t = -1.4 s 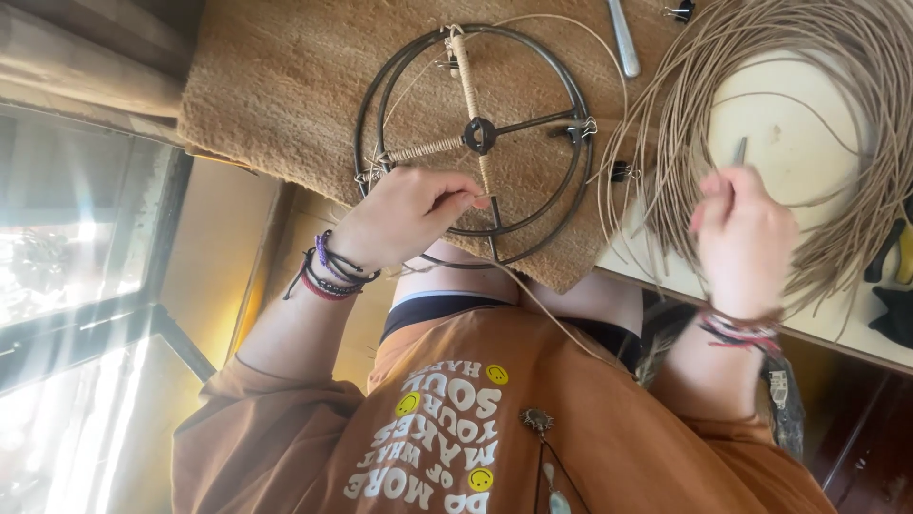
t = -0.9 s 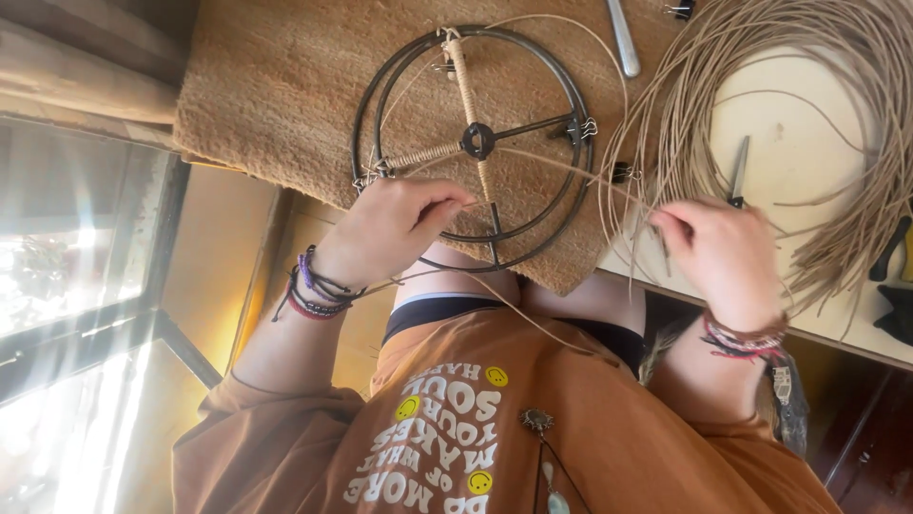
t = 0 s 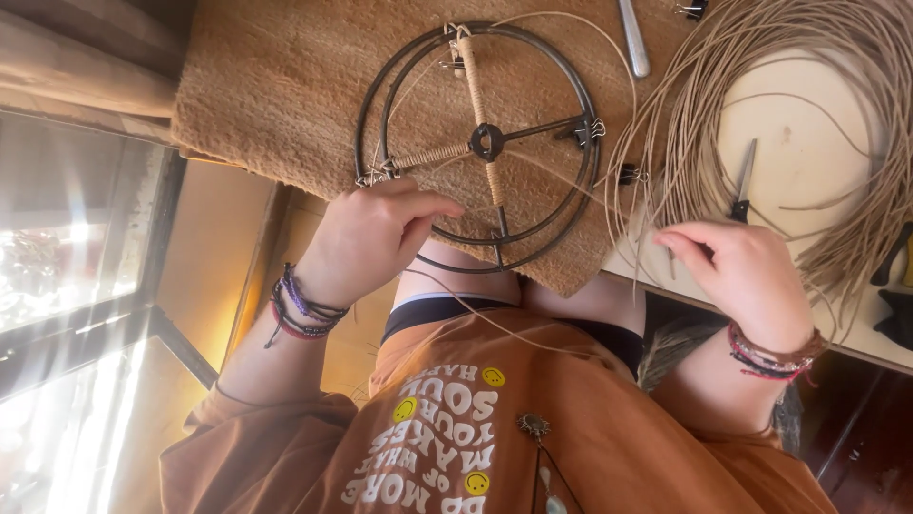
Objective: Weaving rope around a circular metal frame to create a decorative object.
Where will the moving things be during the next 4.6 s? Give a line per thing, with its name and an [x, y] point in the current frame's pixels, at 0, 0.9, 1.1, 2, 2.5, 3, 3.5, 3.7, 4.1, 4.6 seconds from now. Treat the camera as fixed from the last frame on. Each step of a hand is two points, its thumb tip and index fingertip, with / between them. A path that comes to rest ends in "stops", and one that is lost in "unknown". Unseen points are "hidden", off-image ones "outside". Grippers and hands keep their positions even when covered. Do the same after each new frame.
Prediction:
long tan rope strand: [564, 181] [558, 197] [550, 187] [506, 214] [502, 228] [495, 242] [557, 228] [557, 258] [556, 267] [550, 287]
left hand: [427, 217]/[453, 210] [428, 211]/[438, 213] [424, 208]/[445, 214] [478, 226]/[470, 191] [538, 195]/[526, 188] [475, 238]/[480, 250] [485, 246]/[474, 254] [481, 250]/[467, 257] [475, 255]/[444, 258] [473, 251]/[450, 266]
right hand: [673, 244]/[664, 234] [621, 203]/[647, 136] [628, 196]/[605, 175] [523, 191]/[512, 196] [560, 188]/[554, 194] [557, 203]/[562, 196] [639, 179]/[659, 215] [719, 253]/[751, 285] [596, 226]/[607, 201] [607, 179]/[622, 130]

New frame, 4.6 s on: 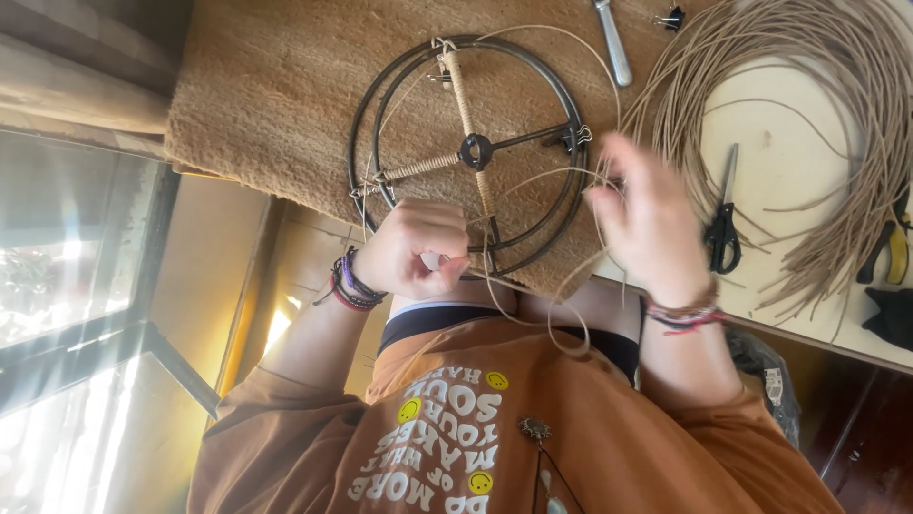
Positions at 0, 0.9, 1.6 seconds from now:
long tan rope strand: [542, 290] [544, 167] [582, 154]
left hand: [466, 256]/[445, 271] [449, 245]/[470, 202] [443, 220]/[444, 223]
right hand: [595, 185]/[608, 138] [569, 196]/[605, 129] [670, 171]/[701, 142]

